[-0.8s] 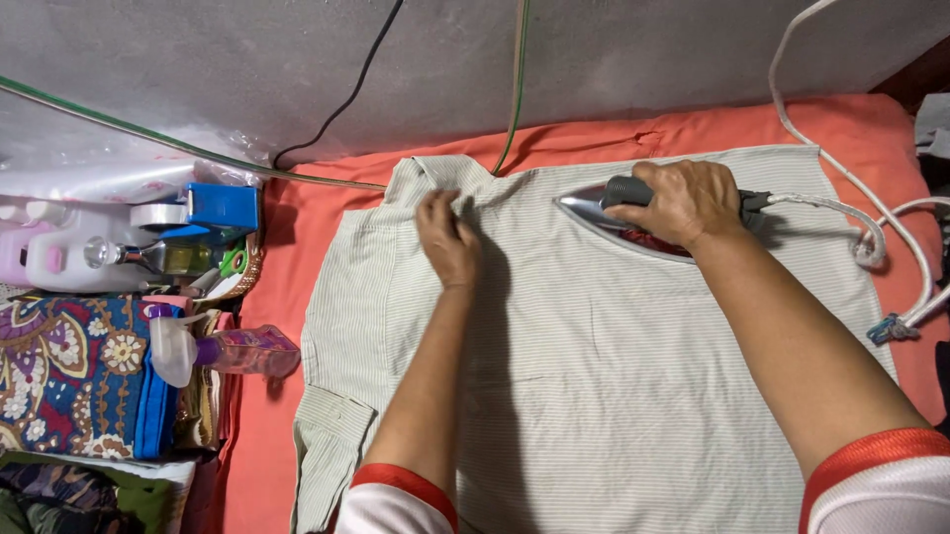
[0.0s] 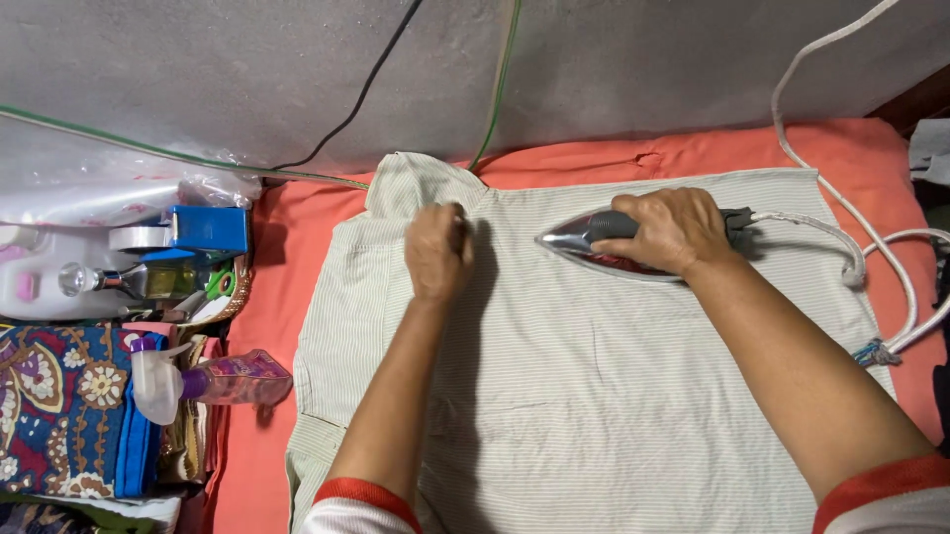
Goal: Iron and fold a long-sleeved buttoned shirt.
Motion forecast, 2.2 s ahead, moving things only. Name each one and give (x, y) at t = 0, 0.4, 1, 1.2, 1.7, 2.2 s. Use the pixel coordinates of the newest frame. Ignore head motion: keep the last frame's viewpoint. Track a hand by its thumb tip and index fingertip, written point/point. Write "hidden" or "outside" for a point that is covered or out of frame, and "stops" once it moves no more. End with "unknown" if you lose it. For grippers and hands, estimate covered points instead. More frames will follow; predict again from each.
corded steam iron with gray handle: (638, 243) (596, 247) (564, 231) (558, 240) (560, 237) (567, 229)
left hand: (464, 236)/(459, 215) (480, 265)/(467, 227) (374, 265)/(348, 259) (431, 293)/(420, 282) (417, 274)/(407, 275) (427, 242)/(399, 277)
right hand: (597, 245)/(625, 214) (559, 255)/(577, 220) (521, 239)/(549, 207) (519, 247)/(545, 220) (518, 249)/(542, 224) (525, 232)/(555, 205)

